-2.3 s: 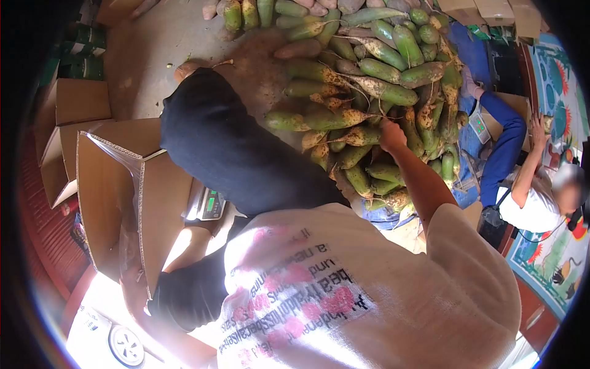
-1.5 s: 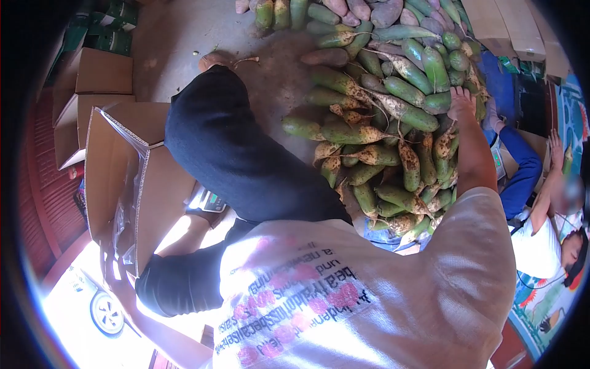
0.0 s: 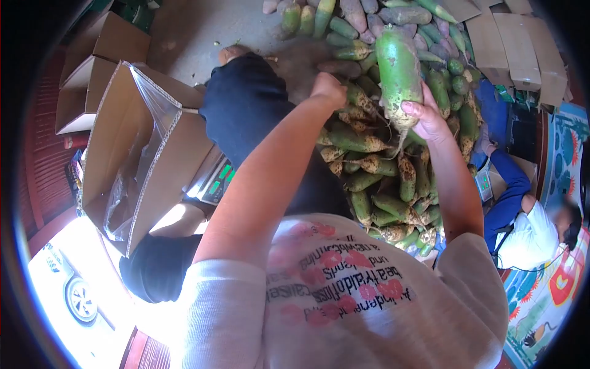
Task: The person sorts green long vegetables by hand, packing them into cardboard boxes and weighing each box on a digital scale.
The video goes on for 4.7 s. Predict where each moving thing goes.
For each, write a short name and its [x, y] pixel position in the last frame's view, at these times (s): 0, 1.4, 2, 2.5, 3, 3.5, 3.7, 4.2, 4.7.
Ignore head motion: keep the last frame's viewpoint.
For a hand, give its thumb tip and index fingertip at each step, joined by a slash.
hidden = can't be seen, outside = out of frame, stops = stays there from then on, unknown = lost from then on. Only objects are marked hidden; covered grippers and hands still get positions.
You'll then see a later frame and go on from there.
long green radish: [398, 76] outside [121, 167] hidden hidden hidden hidden hidden hidden
long green radish: [408, 127] [408, 127] [408, 127] [408, 127] [408, 127] [408, 127] [408, 127] [408, 127] [428, 108]
left hand: [346, 90]/[337, 83] [120, 180]/[114, 173] [134, 216]/[138, 216] [133, 218]/[137, 218] [130, 211]/[139, 207] unknown
right hand: [405, 107]/[393, 74] outside [134, 160]/[132, 137] [162, 166]/[149, 167] [166, 168]/[145, 168] unknown

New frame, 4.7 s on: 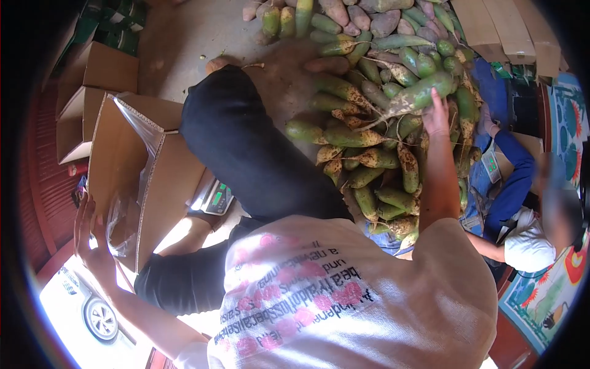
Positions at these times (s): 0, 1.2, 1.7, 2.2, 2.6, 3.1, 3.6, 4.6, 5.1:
long green radish: [419, 95] [375, 62] [363, 72] [414, 72] [403, 72] [394, 72] [386, 66] [127, 187] [138, 190]
left hand: [94, 218]/[90, 200] [343, 48]/[336, 56] [316, 57]/[306, 40] [88, 56]/[88, 32] [65, 227]/[57, 218] [125, 206]/[116, 186] [137, 210]/[128, 194] [143, 230]/[147, 230] [140, 229]/[144, 229]
right hand: [431, 90]/[432, 86] [389, 90]/[391, 53] [379, 96]/[374, 57] [424, 60]/[405, 61] [404, 74]/[406, 76] [397, 97]/[424, 77] [396, 85]/[416, 48] [138, 184]/[126, 175] [146, 175]/[145, 174]

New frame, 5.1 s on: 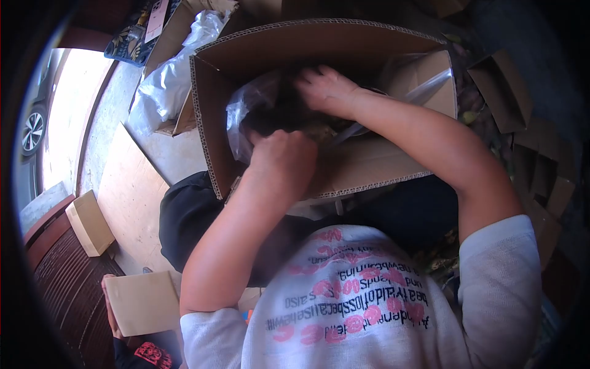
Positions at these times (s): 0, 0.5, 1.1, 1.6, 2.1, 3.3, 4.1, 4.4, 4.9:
long green radish: [288, 97] [319, 90] stops
long green radish: [418, 220] [418, 220] [418, 220] [415, 213] [463, 243] [479, 235] [506, 209] [542, 186] [494, 117]

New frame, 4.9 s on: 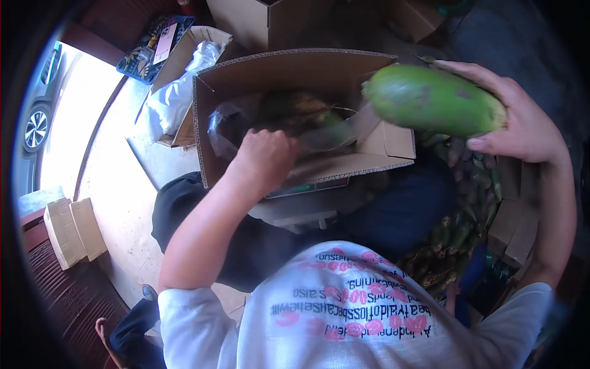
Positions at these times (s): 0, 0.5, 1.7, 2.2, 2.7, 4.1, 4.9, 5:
long green radish: [433, 100] [322, 108] [314, 139] [309, 134] [328, 130] stops
long green radish: [395, 258] [395, 258] [395, 258] [395, 258] [395, 258] [447, 237] [456, 232] [450, 232]
left hand: [282, 156]/[283, 146] [275, 166]/[275, 170] [245, 152]/[239, 145] [238, 157]/[239, 145] unknown
right hand: [479, 146]/[451, 65] [340, 101]/[322, 91] [322, 148]/[304, 127] [317, 132]/[312, 130] unknown

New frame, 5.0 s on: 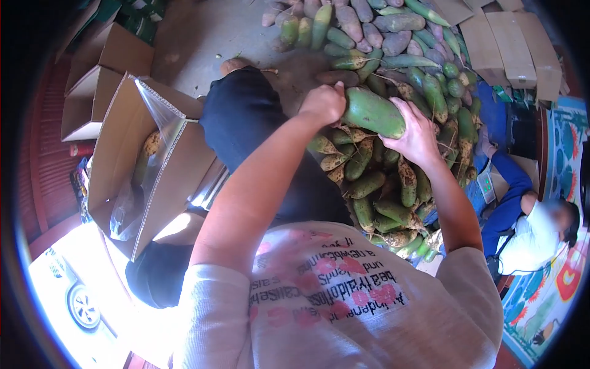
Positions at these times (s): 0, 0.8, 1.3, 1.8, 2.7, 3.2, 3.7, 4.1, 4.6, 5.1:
long green radish: [373, 113] [400, 108] [366, 109] [319, 36] [140, 200] [149, 201] hidden hidden hidden hidden
left hand: [351, 90]/[335, 93] [343, 66]/[339, 68] [352, 63]/[347, 63] [250, 73]/[237, 30] [118, 239]/[118, 236] [114, 232]/[114, 230] [94, 214]/[86, 203] [72, 214]/[67, 202] [79, 127]/[85, 103] [325, 95]/[326, 84]
right hand: [387, 135]/[394, 99] [411, 134]/[406, 115] [403, 125]/[383, 121] [422, 64]/[425, 31] [159, 192]/[141, 186] [170, 196]/[154, 199] outside [424, 163]/[425, 155] [427, 195]/[431, 195] [414, 211]/[424, 205]

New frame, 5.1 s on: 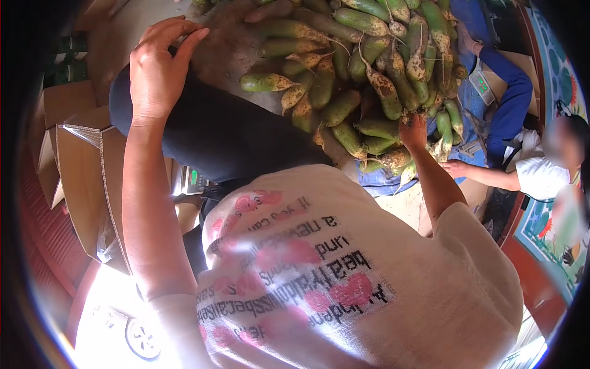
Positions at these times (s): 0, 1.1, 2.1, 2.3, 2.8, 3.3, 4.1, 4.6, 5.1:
long green radish: hidden [306, 17] [259, 5] [259, 6] [283, 27] [299, 43] outside outside hidden
left hand: [195, 31]/[192, 19] [270, 17]/outside [230, 4]/outside [219, 2]/outside outside/[234, 8] [246, 12]/[243, 23] outside outside [57, 270]/[56, 271]
right hand: [403, 123]/[412, 114] [335, 56]/[346, 9] [289, 44]/outside [292, 41]/outside [314, 64]/[316, 20] [335, 45]/[303, 58] outside outside unknown

